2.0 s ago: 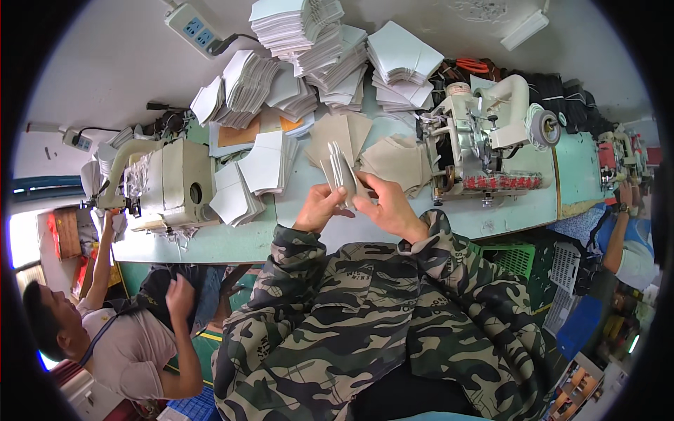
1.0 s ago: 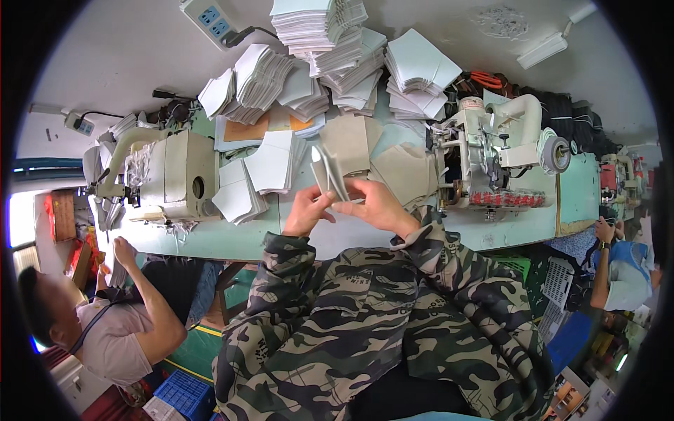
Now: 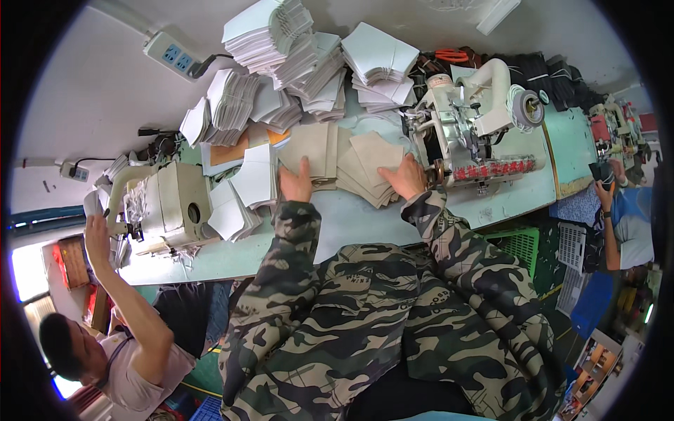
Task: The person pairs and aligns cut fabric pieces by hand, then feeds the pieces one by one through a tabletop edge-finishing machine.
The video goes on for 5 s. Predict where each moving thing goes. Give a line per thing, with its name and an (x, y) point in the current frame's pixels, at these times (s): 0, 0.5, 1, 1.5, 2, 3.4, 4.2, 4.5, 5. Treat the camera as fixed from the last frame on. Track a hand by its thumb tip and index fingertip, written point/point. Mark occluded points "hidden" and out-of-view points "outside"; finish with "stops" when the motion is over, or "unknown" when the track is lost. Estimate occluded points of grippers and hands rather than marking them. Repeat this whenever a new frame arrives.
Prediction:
stack of beige fabric pieces: (313, 153) (337, 154) (336, 185) (361, 168) (371, 224) hidden hidden hidden hidden
stack of beige fabric pieces: (370, 167) (382, 188) (406, 191) (411, 200) (410, 206) (415, 202) (404, 208) (395, 202) (387, 205)
left hand: (311, 160)/(292, 160) (328, 167)/(316, 169) (302, 201)/(300, 181) (348, 178)/(326, 171) (328, 228)/(332, 199) (387, 223)/(391, 180) (389, 227)/(394, 187) (387, 217)/(378, 173) (366, 188)/(361, 176)
right hand: (383, 172)/(409, 161) (391, 183)/(396, 176) (412, 207)/(420, 186) (419, 213)/(426, 190) (411, 202)/(417, 179) (422, 226)/(431, 185) (408, 222)/(416, 200) (408, 217)/(412, 195) (399, 228)/(409, 187)

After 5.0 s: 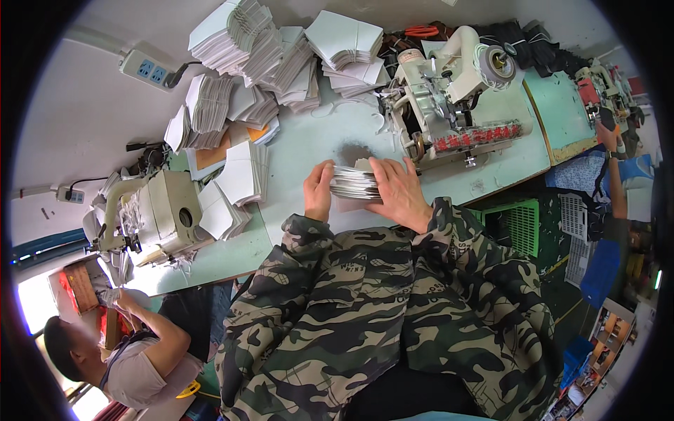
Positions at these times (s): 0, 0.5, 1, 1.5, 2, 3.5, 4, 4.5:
stack of beige fabric pieces: (355, 182) (364, 180) (372, 179) (412, 173) (471, 128) (487, 116) stops
beige and white fabric piece: hidden hidden hidden hidden hidden (513, 130) (532, 151) (527, 134)
left hand: (332, 168)/(328, 158) (352, 174)/(348, 159) (354, 181)/(332, 162) (407, 183)/(395, 156) (454, 167)/(435, 122) (462, 137)/(454, 136) (492, 160)/(487, 158) (493, 149)/(488, 147)
right hand: (372, 205)/(373, 160) (370, 193)/(374, 162) (396, 187)/(405, 166) (416, 187)/(425, 167) (505, 170)/(506, 158) (505, 114)/(511, 107) (513, 104)/(518, 103) (505, 101)/(507, 96)

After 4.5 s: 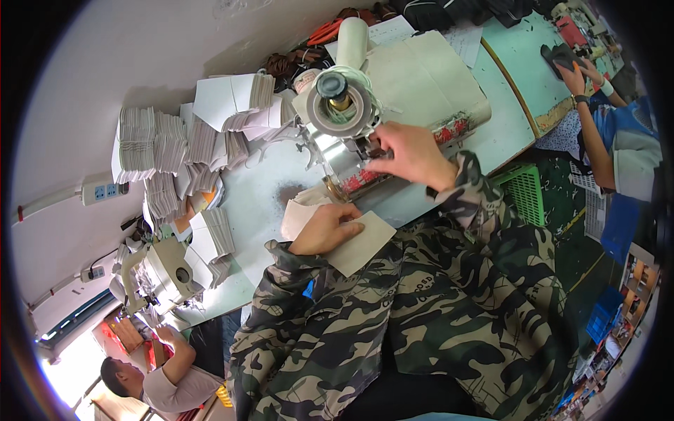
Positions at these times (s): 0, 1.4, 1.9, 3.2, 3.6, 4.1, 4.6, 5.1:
beige and white fabric piece: (358, 243) (401, 176) (390, 168) (442, 68) (442, 68) (442, 68) (442, 68) hidden
beige and white fabric piece: hidden hidden hidden (347, 187) (354, 180) (406, 162) (362, 185) (450, 69)
left hand: (360, 228)/(359, 222) (369, 168)/(377, 175) (361, 147)/(350, 157) (361, 147)/(353, 142) (365, 145)/(366, 131) (383, 158)/(384, 162) (353, 154)/(348, 161) (330, 209)/(327, 196)
right hand: (372, 154)/(380, 140) (408, 153)/(405, 147) (414, 171)/(408, 167) (399, 148)/(396, 126) (401, 132)/(383, 111) (430, 127)/(421, 120) (402, 176)/(397, 172) (457, 95)/(463, 75)

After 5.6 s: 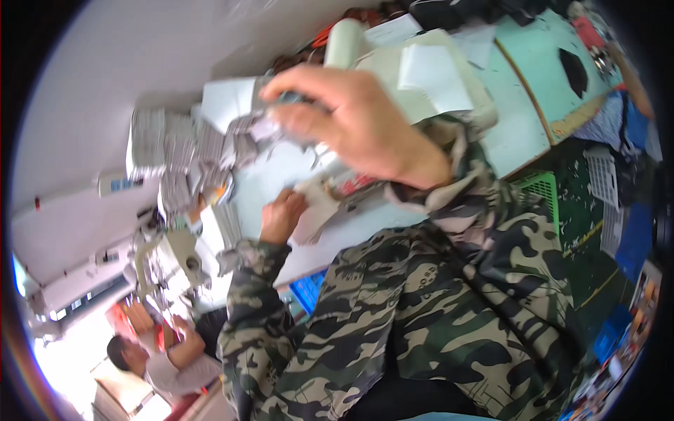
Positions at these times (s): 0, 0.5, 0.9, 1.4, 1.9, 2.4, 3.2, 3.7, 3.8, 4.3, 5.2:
beige and white fabric piece: hidden hidden hidden (296, 228) (323, 192) (378, 184) (434, 46) (434, 67) stops
beige and white fabric piece: hidden hidden hidden hidden hidden hidden hidden (332, 228) (339, 219) (375, 176) (375, 180)
left hand: (304, 206)/(302, 204) (289, 206)/(284, 194) (293, 214)/(290, 203) (297, 215)/(297, 208) (322, 168)/(322, 171) (341, 180)/(349, 192) (302, 196)/(294, 186) (307, 213)/(307, 210) (327, 202)/(331, 198) (344, 151)/(346, 139) (337, 154)/(337, 137)
right hand: (279, 118)/(273, 93) (362, 204)/(362, 194) (374, 187)/(373, 176) (366, 200)/(365, 186) (376, 163)/(371, 139) (385, 160)/(384, 153) (455, 100)/(453, 84) (374, 205)/(372, 190) (364, 207)/(366, 197) (377, 140)/(367, 118) (402, 179)/(397, 174)

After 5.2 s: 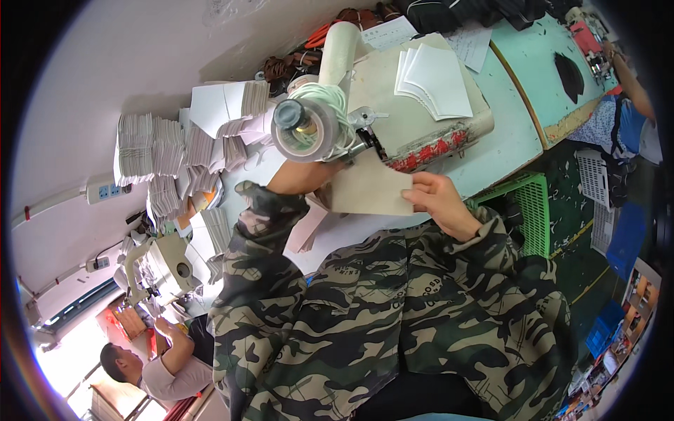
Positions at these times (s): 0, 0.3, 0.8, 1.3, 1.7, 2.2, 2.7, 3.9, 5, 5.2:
beige and white fabric piece: (372, 187) (443, 58) (445, 77) (445, 77) (445, 77) (445, 77) (445, 77) hidden hidden hidden
beige and white fabric piece: hidden hidden hidden hidden (312, 212) (327, 200) (386, 188) (448, 75) stops
beige and white fabric piece: hidden hidden hidden hidden hidden hidden hidden hidden (390, 173) (359, 205)
left hand: (338, 165)/(337, 147) (306, 204)/(294, 193) (306, 221)/(299, 209) (306, 223)/(300, 209) (296, 216)/(293, 207) (329, 177)/(327, 174) (346, 192)/(356, 197) (292, 205)/(287, 202) (345, 181)/(353, 182) (335, 190)/(339, 199)
right hand: (404, 191)/(398, 184) (468, 109)/(467, 92) (388, 174)/(389, 154) (407, 173)/(410, 157) (427, 140)/(431, 119) (380, 186)/(382, 173) (391, 166)/(389, 157) (397, 191)/(395, 174) (397, 149)/(390, 138) (384, 193)/(386, 189)

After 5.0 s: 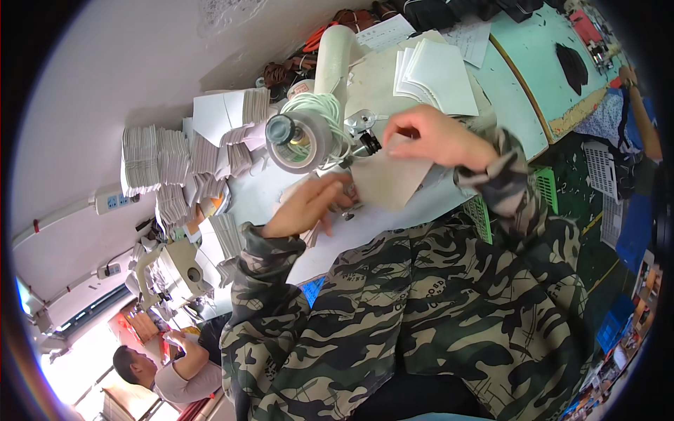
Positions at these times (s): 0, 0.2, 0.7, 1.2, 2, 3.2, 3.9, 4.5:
beige and white fabric piece: (389, 177) (358, 209) (407, 137) (439, 77) (439, 77) hidden hidden hidden
beige and white fabric piece: hidden hidden hidden (297, 231) (339, 200) (448, 58) (429, 83) (429, 83)
beige and white fabric piece: hidden hidden hidden hidden hidden hidden (292, 222) (323, 210)
left hand: (341, 189)/(350, 188) (332, 197)/(338, 206) (303, 181)/(296, 179) (289, 220)/(285, 215) (329, 179)/(330, 167) (293, 203)/(286, 188) (282, 227)/(278, 217) (310, 192)/(311, 189)
right hand: (391, 155)/(385, 143) (381, 199)/(383, 195) (449, 143)/(442, 129) (390, 200)/(387, 182) (372, 175)/(362, 148) (476, 103)/(472, 90) (367, 223)/(361, 209) (370, 190)/(369, 178)

